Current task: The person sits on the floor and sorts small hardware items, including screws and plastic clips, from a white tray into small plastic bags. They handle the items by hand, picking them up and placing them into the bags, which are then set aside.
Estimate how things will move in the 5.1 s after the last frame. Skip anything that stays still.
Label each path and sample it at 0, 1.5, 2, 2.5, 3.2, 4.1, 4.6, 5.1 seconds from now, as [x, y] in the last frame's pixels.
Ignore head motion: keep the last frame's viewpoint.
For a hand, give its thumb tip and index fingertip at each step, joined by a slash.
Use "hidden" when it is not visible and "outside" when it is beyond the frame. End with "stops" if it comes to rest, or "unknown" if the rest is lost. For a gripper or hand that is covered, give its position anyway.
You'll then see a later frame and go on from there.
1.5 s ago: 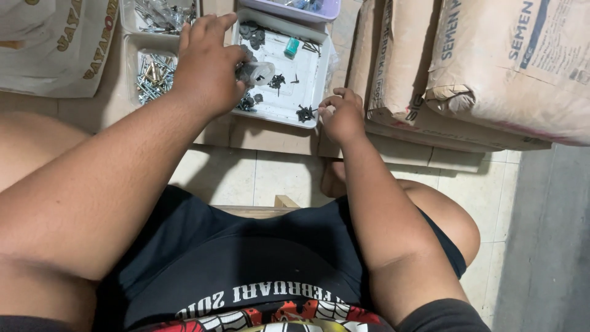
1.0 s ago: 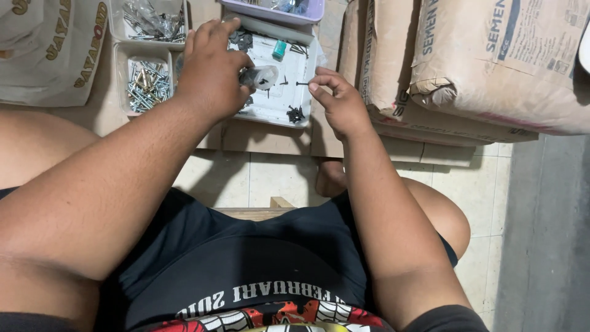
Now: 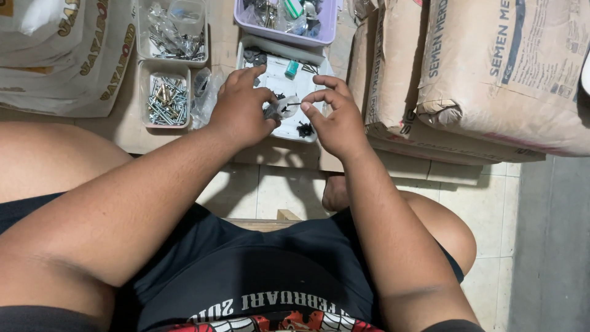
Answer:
small clear plastic bag of black screws: [281, 108] [262, 89] [260, 87] [252, 87] [259, 85] [281, 94] [282, 99] [280, 91]
left hand: [272, 122]/[272, 104] [276, 104]/[265, 84] [256, 87]/[257, 77] [238, 88]/[246, 73] [243, 92]/[248, 73] [274, 106]/[271, 90] [277, 111]/[276, 97] [274, 107]/[271, 90]
right hand: [304, 105]/[304, 103] [315, 123]/[317, 123] [308, 137]/[315, 117] [312, 128]/[312, 122] [317, 122]/[319, 124] [309, 96]/[311, 97] [293, 101]/[294, 99] [315, 92]/[338, 49]

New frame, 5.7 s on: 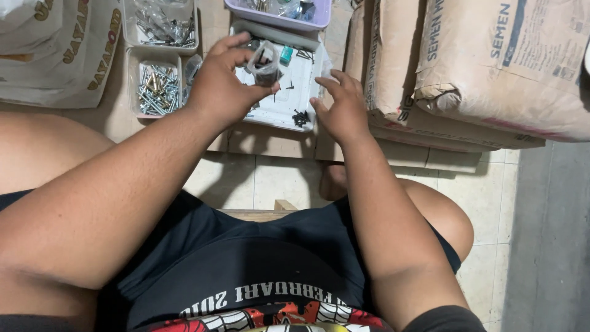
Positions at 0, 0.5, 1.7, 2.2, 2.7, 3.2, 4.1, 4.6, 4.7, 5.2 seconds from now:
small clear plastic bag of black screws: [265, 65] [231, 57] [247, 63] [263, 74] [265, 80] [268, 77] [271, 81] [270, 83] [269, 84] [264, 85]
black screw: hidden hidden hidden [311, 86] [294, 72] [280, 77] hidden hidden hidden hidden
left hand: [271, 91]/[259, 63] [244, 81]/[228, 58] [252, 90]/[239, 65] [257, 95]/[252, 72] [261, 97]/[258, 76] [259, 88]/[258, 71] [258, 91]/[257, 76] [267, 102]/[264, 78] [271, 103]/[265, 76] [267, 100]/[268, 80]
right hand: [315, 102]/[318, 81] [315, 120]/[317, 115] [307, 117]/[309, 116] [316, 92]/[317, 94] [309, 77]/[306, 80] [292, 84]/[296, 84] [294, 84]/[292, 68] [283, 84]/[287, 93] [282, 84]/[284, 92] [275, 83]/[274, 82]

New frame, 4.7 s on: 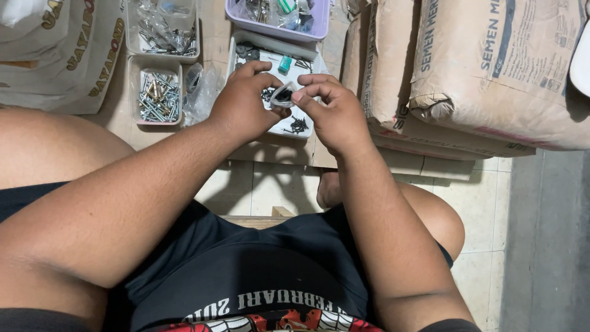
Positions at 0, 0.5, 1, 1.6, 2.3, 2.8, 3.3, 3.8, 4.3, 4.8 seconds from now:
small clear plastic bag of black screws: [282, 97] [278, 98] [294, 91] [293, 100] [294, 98] [294, 100] [291, 89] [315, 14] outside [335, 50]
left hand: [282, 115]/[277, 90] [279, 113]/[281, 93] [294, 104]/[281, 87] [276, 97]/[273, 105] [266, 102]/[272, 98] [288, 119]/[286, 93] [287, 114]/[281, 92] [317, 65]/[307, 47] [364, 24]/[360, 0] [322, 88]/[322, 55]
right hand: [296, 98]/[297, 105] [289, 97]/[287, 96] [305, 91]/[304, 94] [305, 98]/[307, 103] [306, 97]/[311, 98] [322, 87]/[327, 74] [318, 90]/[323, 86] [349, 63]/[353, 46] [365, 36]/[360, 34] [322, 97]/[326, 76]

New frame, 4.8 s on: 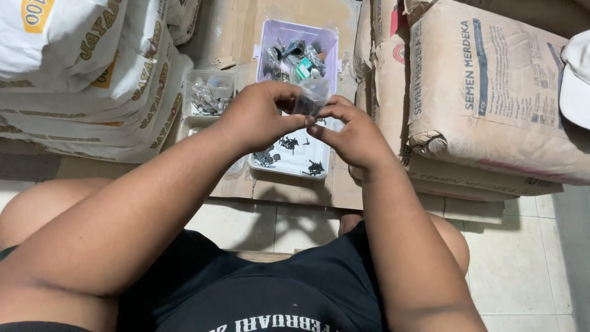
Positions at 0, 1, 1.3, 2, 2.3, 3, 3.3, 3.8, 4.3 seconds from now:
small clear plastic bag of black screws: [311, 99] [304, 103] [297, 103] [294, 106] [292, 116] [294, 106] [288, 116] [283, 123] [285, 129]
left hand: [301, 123]/[301, 102] [295, 105]/[291, 93] [286, 108]/[285, 99] [281, 101]/[274, 111] [279, 120]/[278, 115] [282, 105]/[286, 101] [284, 117]/[286, 111] [273, 123]/[275, 119] [279, 125]/[281, 121]
right hand: [307, 132]/[309, 118] [307, 130]/[309, 122] [301, 130]/[306, 123] [307, 129]/[307, 120] [305, 130]/[303, 120] [319, 126]/[320, 118] [329, 163]/[331, 161] [321, 159]/[321, 158] [322, 159]/[320, 160]

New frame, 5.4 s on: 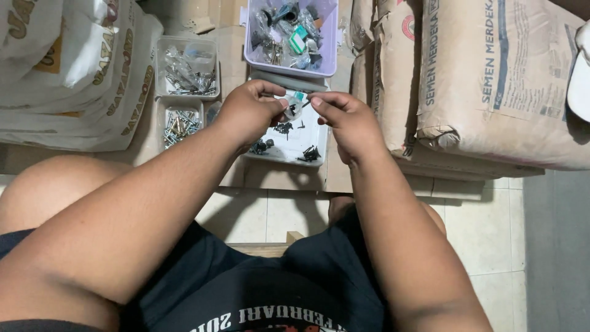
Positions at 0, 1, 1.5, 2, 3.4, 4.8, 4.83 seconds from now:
small clear plastic bag of black screws: [290, 110] [294, 118] [292, 122] [288, 119] [269, 107] [275, 112] [275, 112]
left hand: [282, 105]/[282, 95] [280, 114]/[279, 108] [287, 138]/[288, 114] [284, 137]/[281, 115] [269, 124]/[261, 106] stops
right hand: [310, 99]/[312, 94] [307, 113]/[307, 115] [310, 110]/[308, 112] [313, 97]/[309, 103] [323, 152]/[319, 153] [321, 97]/[317, 101] [318, 97]/[315, 102]

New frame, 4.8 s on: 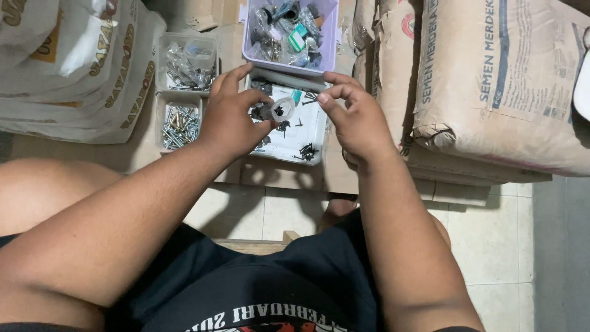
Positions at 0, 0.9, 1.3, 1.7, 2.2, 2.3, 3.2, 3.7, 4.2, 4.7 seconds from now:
small clear plastic bag of black screws: [277, 110] [275, 113] [275, 111] [275, 111] [265, 115] [264, 117] [266, 125] [267, 122] [269, 123] [266, 116]
black screw: [310, 101] [282, 111] hidden hidden hidden hidden hidden hidden hidden hidden
black screw: hidden hidden hidden hidden hidden hidden hidden hidden [310, 133] [337, 105]
left hand: [273, 123]/[267, 104] [275, 125]/[271, 108] [278, 125]/[270, 106] [275, 123]/[269, 104] [260, 125]/[254, 106] [256, 126]/[252, 107] [259, 135]/[259, 116] [260, 134]/[259, 115] [264, 136]/[262, 117] [261, 130]/[259, 110]
right hand: [321, 95]/[319, 100] [284, 108]/[291, 109] [290, 102]/[292, 102] [304, 102]/[304, 98] [292, 137]/[310, 108] [297, 140]/[310, 122] [321, 150]/[320, 145] [322, 153]/[320, 148] [314, 138]/[317, 136] [342, 121]/[347, 115]

